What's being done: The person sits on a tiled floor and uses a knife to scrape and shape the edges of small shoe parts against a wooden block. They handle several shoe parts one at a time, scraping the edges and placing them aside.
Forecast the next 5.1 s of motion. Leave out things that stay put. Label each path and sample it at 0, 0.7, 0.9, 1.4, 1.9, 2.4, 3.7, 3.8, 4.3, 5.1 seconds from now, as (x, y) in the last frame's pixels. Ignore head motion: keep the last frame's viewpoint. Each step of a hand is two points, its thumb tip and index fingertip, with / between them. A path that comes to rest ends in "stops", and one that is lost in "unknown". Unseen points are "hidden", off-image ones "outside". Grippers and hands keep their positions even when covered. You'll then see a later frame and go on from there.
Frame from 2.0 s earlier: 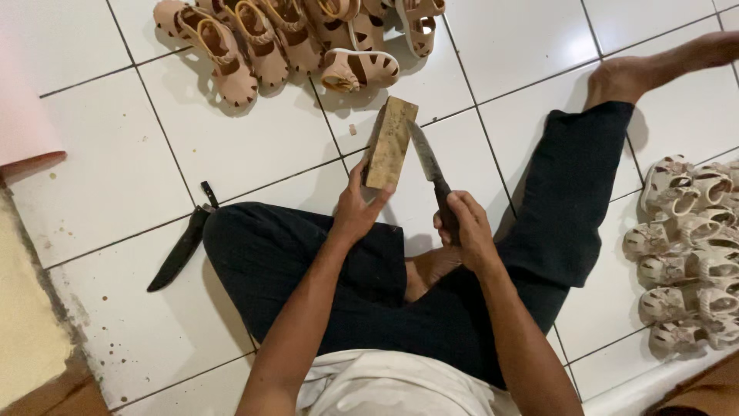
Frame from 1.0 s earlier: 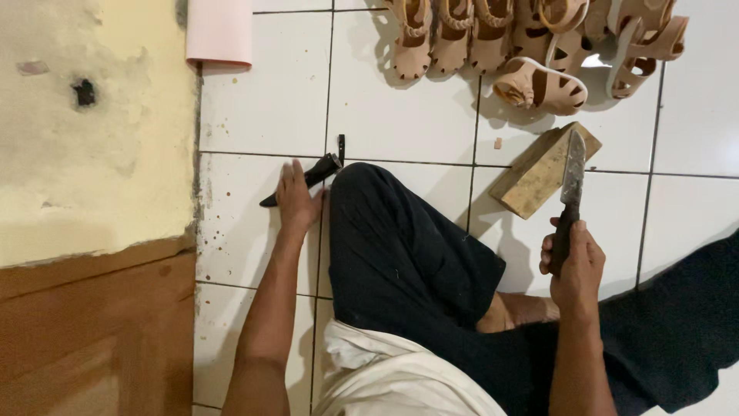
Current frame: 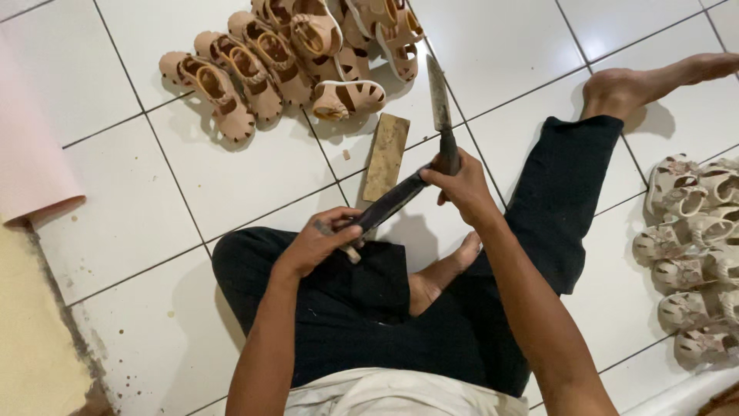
knife with dark handle: (446, 127) (421, 217) (422, 179) (431, 235) (393, 177) (404, 171) (413, 215) (408, 181) (413, 157) (432, 226)
black knife sheath: (389, 203) (381, 167) (381, 170) (380, 170) (378, 170) (378, 172) (382, 161) stops
left hand: (354, 227)/(361, 218) (370, 198)/(359, 213) (367, 198)/(358, 214) (362, 201)/(355, 216) (360, 200)/(357, 213) (359, 200)/(356, 214) (367, 203)/(359, 207) stops
right hand: (423, 169)/(434, 160) (437, 227)/(418, 239) (428, 195)/(422, 193) (439, 255)/(429, 247) (405, 198)/(405, 172) (414, 182)/(408, 188) (423, 220)/(418, 220) (420, 194)/(416, 198) (420, 181)/(421, 175) (448, 246)/(435, 241)

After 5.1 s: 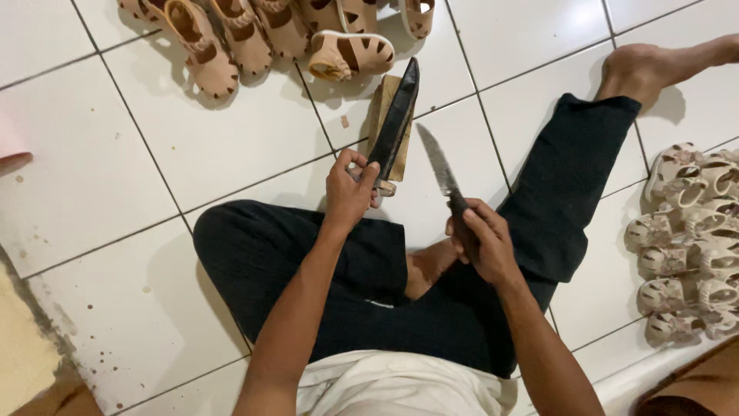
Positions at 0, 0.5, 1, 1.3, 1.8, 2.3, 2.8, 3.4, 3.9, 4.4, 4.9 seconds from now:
knife with dark handle: (451, 191) (421, 184) (455, 154) (453, 168) (458, 171) (424, 143) (406, 164) (421, 203) (446, 187) (455, 180) (470, 180)
black knife sheath: (395, 121) (396, 119) (130, 197) (111, 217) stops
tan child's sandal: (351, 55) (351, 55) (351, 55) (351, 55) (355, 61) (317, 177) (333, 243) (367, 227) (377, 240) (389, 235) (403, 211)
left hand: (379, 163)/(368, 168) (377, 163)/(367, 168) (118, 232)/(112, 238) (265, 151)/(238, 119) (341, 84)/(331, 57) (296, 191)/(294, 162) (304, 247)/(305, 214) (326, 197)/(365, 186) (348, 201)/(371, 200) (367, 204)/(366, 182) (402, 229)/(391, 211)
right hand: (469, 213)/(453, 207) (431, 210)/(438, 188) (447, 184)/(453, 169) (437, 192)/(442, 183) (442, 194)/(444, 186) (392, 170)/(430, 147) (381, 173)/(413, 152) (395, 240)/(403, 228) (406, 229)/(419, 213) (405, 218)/(427, 217) (415, 215)/(439, 211)

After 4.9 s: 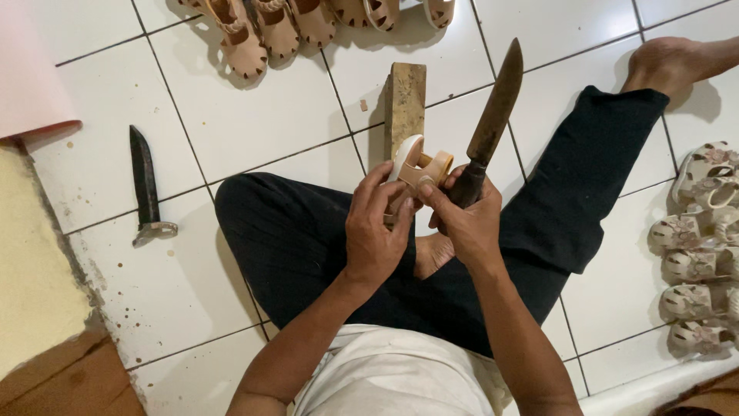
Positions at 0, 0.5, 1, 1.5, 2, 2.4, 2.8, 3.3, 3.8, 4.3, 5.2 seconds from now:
knife with dark handle: (480, 153) (475, 159) (474, 161) (466, 140) (439, 142) (439, 185) (439, 192) (440, 192) (441, 192) (442, 191) (446, 188)
tan child's sandal: (412, 179) (413, 180) (413, 181) (341, 165) (386, 156) stops
left hand: (411, 200)/(402, 182) (408, 196)/(402, 189) (410, 197)/(405, 193) (347, 166)/(344, 165) (400, 153)/(398, 152) (400, 153)/(387, 138) (398, 154)/(384, 137) (393, 155)/(384, 137) (398, 159)/(383, 136) (399, 161)/(383, 132) (400, 156)/(383, 127)
right hand: (424, 186)/(449, 184) (423, 188)/(445, 188) (424, 187)/(447, 186) (427, 164)/(440, 152) (411, 161)/(423, 164) (450, 201)/(448, 192) (449, 204)/(443, 200) (442, 209)/(448, 187) (445, 210)/(450, 188) (447, 210)/(453, 187) (450, 205)/(456, 183)

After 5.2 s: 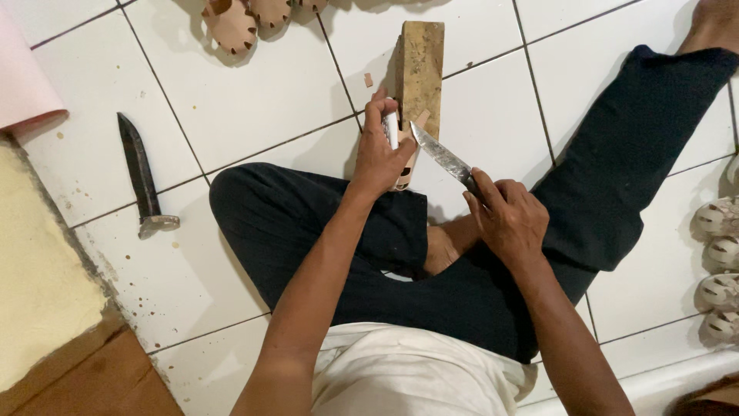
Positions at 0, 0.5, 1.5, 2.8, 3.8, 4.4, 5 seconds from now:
knife with dark handle: (464, 174) (461, 168) (459, 160) (447, 134) (462, 130) (476, 146) (482, 131)
left hand: (412, 137)/(392, 104) (413, 137)/(394, 104) (413, 137)/(393, 102) (412, 130)/(390, 99) (411, 122)/(379, 88) stops
right hand: (468, 193)/(475, 169) (466, 188)/(474, 164) (466, 180)/(473, 156) (453, 156)/(462, 131) (469, 149)/(476, 125) (483, 167)/(490, 139) (493, 147)/(492, 130)

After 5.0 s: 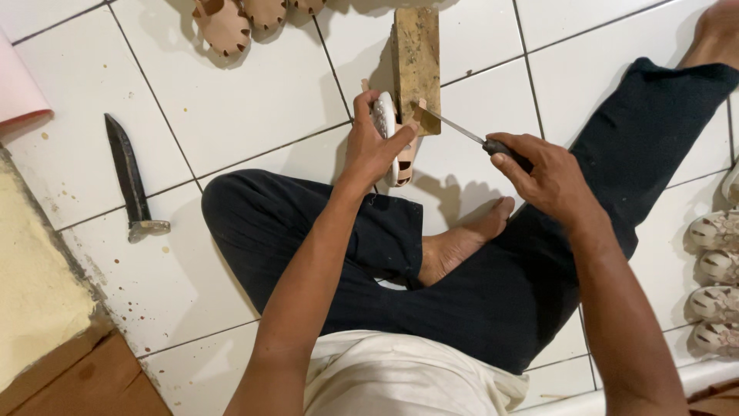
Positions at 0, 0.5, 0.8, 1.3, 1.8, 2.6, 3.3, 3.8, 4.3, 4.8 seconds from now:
knife with dark handle: (480, 141) (491, 148) (494, 159) (480, 163) (480, 162) (469, 139) (488, 158) (479, 164) (460, 169) (444, 181)
tan child's sandal: (397, 139) (399, 140) (400, 137) (399, 138) (399, 139) (400, 140) (402, 137) (375, 158) (382, 184) (376, 186)
left hand: (412, 129)/(375, 92) (415, 128)/(377, 93) (415, 126)/(379, 91) (417, 123)/(378, 94) (414, 124)/(377, 94) (418, 118)/(380, 94) (420, 117)/(386, 91) (361, 133)/(363, 118) (334, 163)/(362, 135) (327, 182)/(340, 136)
right hand: (492, 159)/(490, 140) (503, 164)/(503, 148) (507, 176)/(509, 160) (485, 177)/(491, 165) (486, 176)/(493, 161) (475, 153)/(479, 141) (484, 170)/(493, 155) (480, 180)/(474, 178) (422, 198)/(433, 182) (397, 209)/(419, 201)

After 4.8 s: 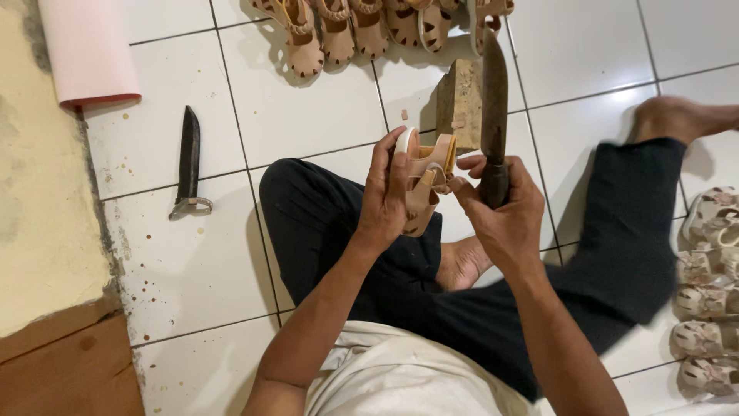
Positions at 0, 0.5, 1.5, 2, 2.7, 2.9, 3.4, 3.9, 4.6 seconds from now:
knife with dark handle: (494, 156) (473, 153) (609, 142) (538, 28) (567, 66) (578, 93) (528, 109) (530, 97) (522, 96)
wooden block: (462, 105) (462, 105) (459, 112) (428, 116) (439, 97) stops
tan child's sandal: (423, 179) (430, 167) (536, 134) (617, 44) stops
tan child's sandal: (490, 17) (490, 17) (490, 17) (490, 17) (463, 135) (453, 157) (445, 171) (459, 151) (463, 142)
left hand: (401, 153)/(408, 128) (406, 130)/(427, 113) (480, 146)/(428, 111) (444, 152)/(406, 120) (473, 139)/(456, 114) (428, 141)/(449, 142) (421, 148)/(444, 158) (460, 169)/(446, 159) (468, 153)/(457, 152)
right hand: (453, 180)/(472, 172) (450, 156)/(466, 135) (565, 145)/(573, 154) (509, 51)/(520, 49) (529, 89)/(535, 98) (535, 117)/(548, 126) (492, 150)/(511, 150) (486, 139)/(506, 139) (485, 132)/(504, 136)

